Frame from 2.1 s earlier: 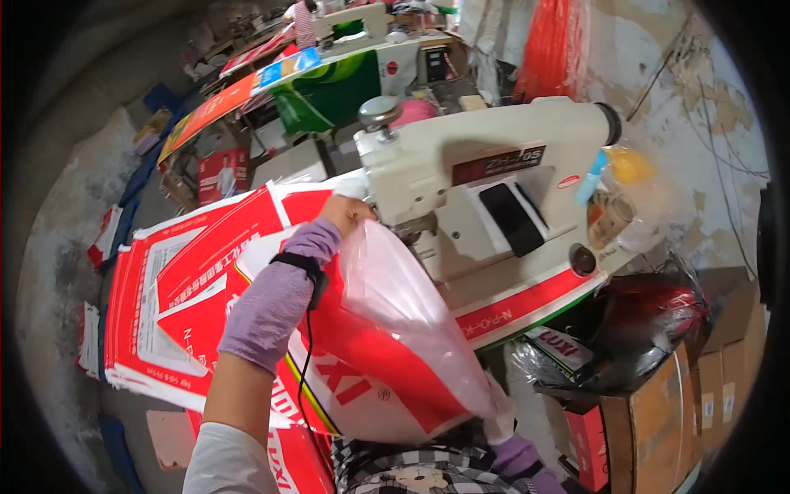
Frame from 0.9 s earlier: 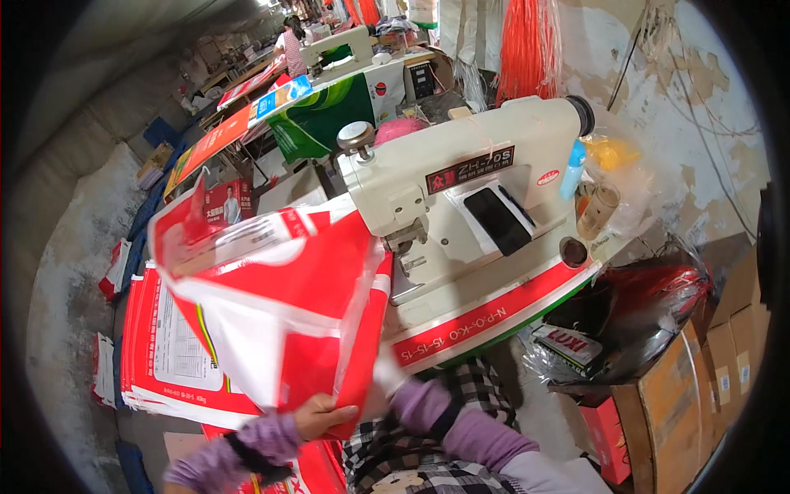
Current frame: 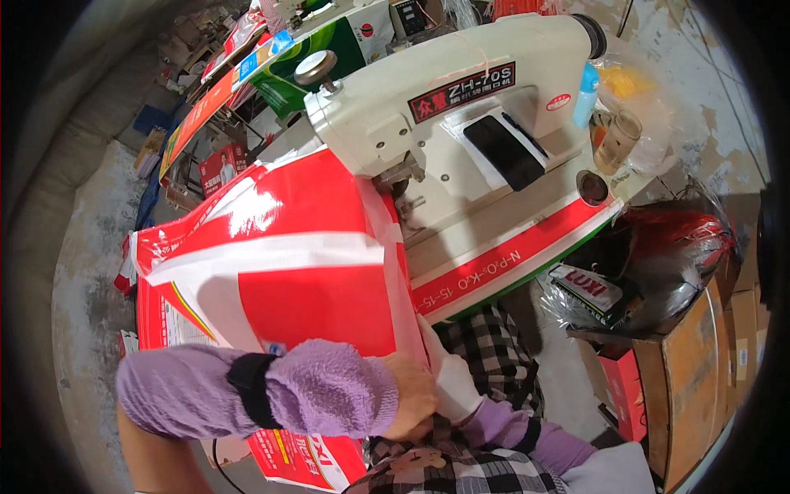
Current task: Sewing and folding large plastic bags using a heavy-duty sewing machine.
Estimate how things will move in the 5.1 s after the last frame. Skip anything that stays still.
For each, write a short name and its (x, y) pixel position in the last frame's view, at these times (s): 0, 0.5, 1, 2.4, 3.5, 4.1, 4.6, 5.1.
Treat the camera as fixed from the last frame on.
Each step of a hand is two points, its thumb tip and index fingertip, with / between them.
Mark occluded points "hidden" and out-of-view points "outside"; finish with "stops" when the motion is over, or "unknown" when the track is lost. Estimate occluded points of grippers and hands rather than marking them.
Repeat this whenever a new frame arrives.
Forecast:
red and white LUXI plastic bag: (272, 266) (252, 252) (254, 286) (231, 295) (246, 329) (239, 239) (244, 332) (229, 426)
left hand: (410, 419)/(403, 406) (439, 373)/(436, 345) (414, 410)/(415, 402) (139, 351)/(123, 313) (394, 387)/(390, 345) (224, 363)/(205, 331) (223, 450)/(232, 432) outside
right hand: (415, 366)/(426, 318) (393, 287)/(395, 285) (406, 330)/(414, 277) (369, 402)/(365, 394) (443, 381)/(449, 382) (309, 314)/(306, 305) (379, 400)/(365, 398) (312, 401)/(302, 397)

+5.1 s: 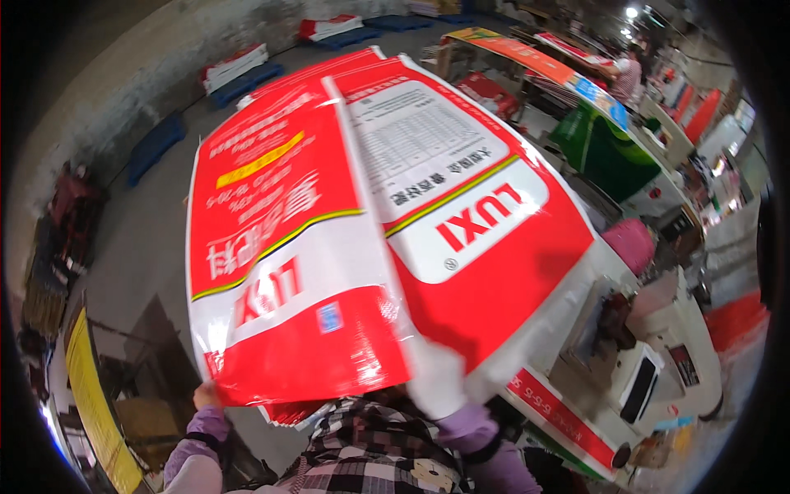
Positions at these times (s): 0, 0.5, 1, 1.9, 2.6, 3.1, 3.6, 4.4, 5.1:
red and white LUXI plastic bag: (284, 228) (254, 288) (278, 288) (442, 392) stops
red and white LUXI plastic bag: (432, 173) (432, 173) (432, 173) (441, 185) (435, 179) (437, 183) (441, 182) (434, 183) (408, 228)
left hand: (215, 383)/(214, 387) (237, 414)/(236, 419) (253, 394)/(251, 399) (432, 392)/(438, 386) (497, 332)/(495, 334) (492, 325)/(493, 323) (473, 311)/(452, 316) (478, 330)/(479, 321) (298, 361)/(305, 356)
right hand: (417, 353)/(412, 337) (395, 344)/(393, 338) (405, 347)/(403, 341) (427, 421)/(423, 411) (504, 338)/(495, 347) (488, 345)/(493, 347) (462, 368)/(462, 351) (474, 367)/(471, 358) (574, 352)/(580, 353)

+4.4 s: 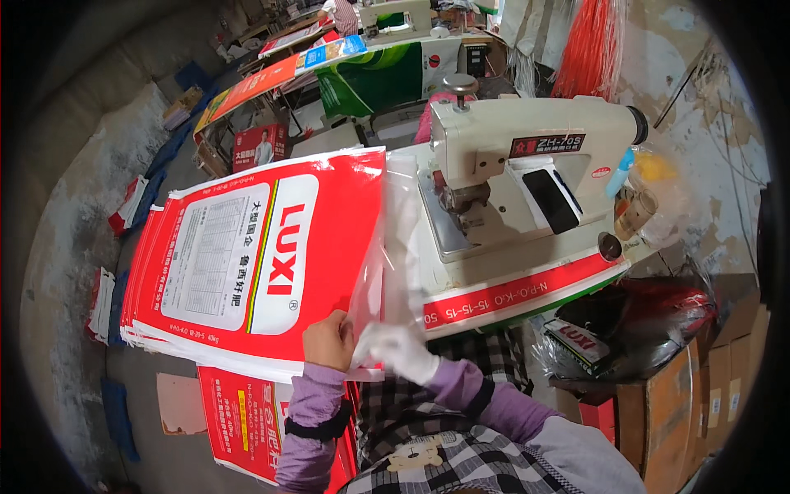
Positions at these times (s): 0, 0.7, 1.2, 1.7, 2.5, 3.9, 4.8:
red and white LUXI plastic bag: (257, 259) (269, 304) (262, 307) (285, 290) (338, 278) (321, 255) (323, 235)
left hand: (350, 325)/(345, 319) (268, 452)/(268, 446) (275, 462)/(273, 456) (254, 159)/(260, 149) (422, 197)/(424, 192) (425, 408)/(430, 394) (413, 284)/(401, 280)
right hand: (372, 350)/(361, 348) (440, 256)/(449, 249) (427, 260)/(435, 255) (424, 338)/(419, 330) (500, 385)/(493, 368) (446, 346)/(457, 314) (459, 337)/(465, 303)

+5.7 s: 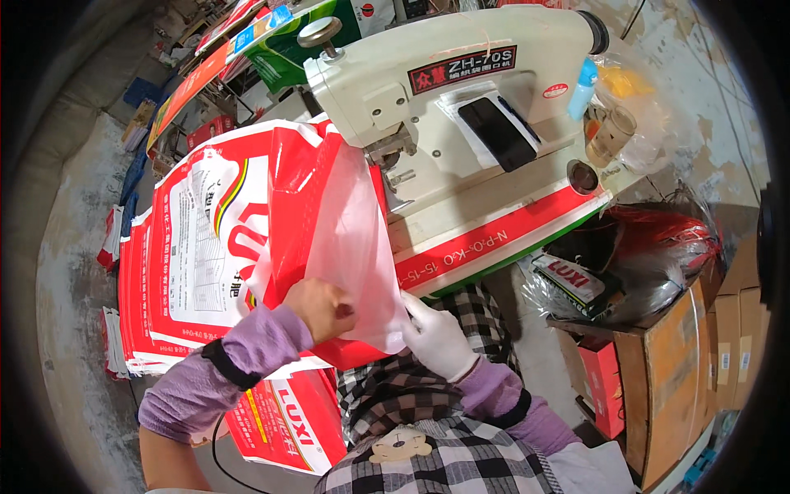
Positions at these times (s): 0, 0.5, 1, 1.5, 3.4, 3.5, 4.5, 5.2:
red and white LUXI plastic bag: (253, 241) (242, 251) (261, 197) (263, 194) (249, 286) (243, 290) (187, 328) (243, 431)
left hand: (347, 323)/(344, 314) (405, 357)/(406, 347) (367, 350)/(403, 333) (132, 177)/(131, 170) (383, 351)/(399, 315) (364, 406)/(387, 373) (258, 434)/(262, 424) outside
right hand: (406, 321)/(399, 293) (399, 251)/(409, 230) (382, 231)/(384, 190) (381, 261)/(383, 242) (423, 351)/(432, 354) (428, 350)/(433, 353) (324, 301)/(317, 278) (334, 356)/(331, 354)

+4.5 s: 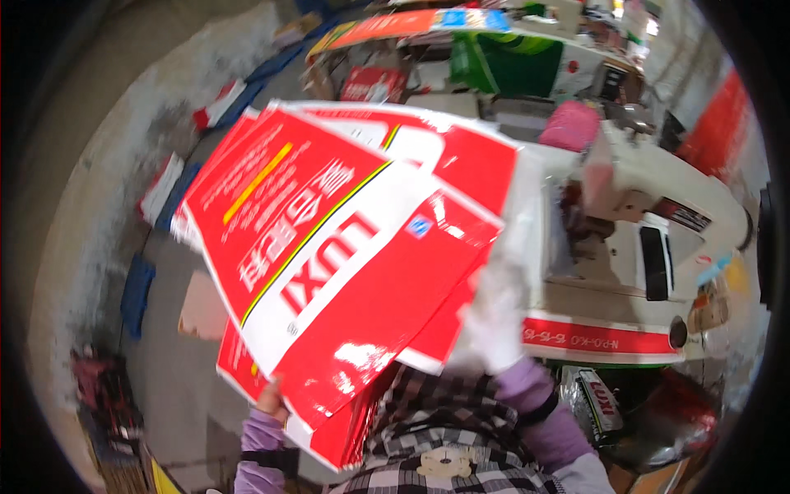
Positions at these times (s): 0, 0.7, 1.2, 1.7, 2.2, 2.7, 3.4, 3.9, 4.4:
red and white LUXI plastic bag: (321, 247) (258, 357) (291, 355) (305, 363) stops
red and white LUXI plastic bag: (401, 142) (401, 142) (401, 142) (370, 199) (372, 195) (360, 193) (368, 196) (361, 205) (361, 238)
left hand: (279, 374)/(286, 365) (291, 474)/(294, 479) (316, 454)/(315, 455) (487, 337)/(482, 321) (467, 304)/(467, 303) (447, 294)/(450, 278) (431, 304)/(416, 315) (399, 364)/(395, 360) (284, 404)/(287, 398)
right hand: (469, 310)/(476, 286) (396, 348)/(393, 344) (452, 372)/(454, 364) (451, 413)/(446, 399) (481, 306)/(481, 317) (442, 312)/(449, 308) (432, 351)/(428, 337) (412, 361)/(419, 356) (529, 262)/(565, 246)

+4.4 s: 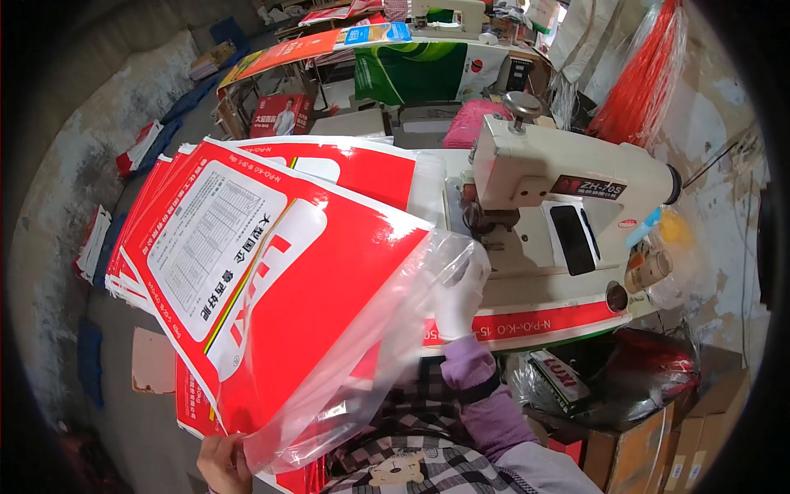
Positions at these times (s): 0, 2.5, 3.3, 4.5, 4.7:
red and white LUXI plastic bag: (259, 278) (326, 221) (335, 235) (329, 245) (324, 236)
left hand: (235, 446)/(236, 440) (391, 355)/(386, 359) (414, 403)/(414, 400) (456, 414)/(454, 404) (451, 399)/(458, 391)
right hand: (434, 268)/(468, 245) (423, 313)/(427, 298) (441, 335)/(460, 309) (465, 295)/(483, 273) (458, 306)/(479, 275)

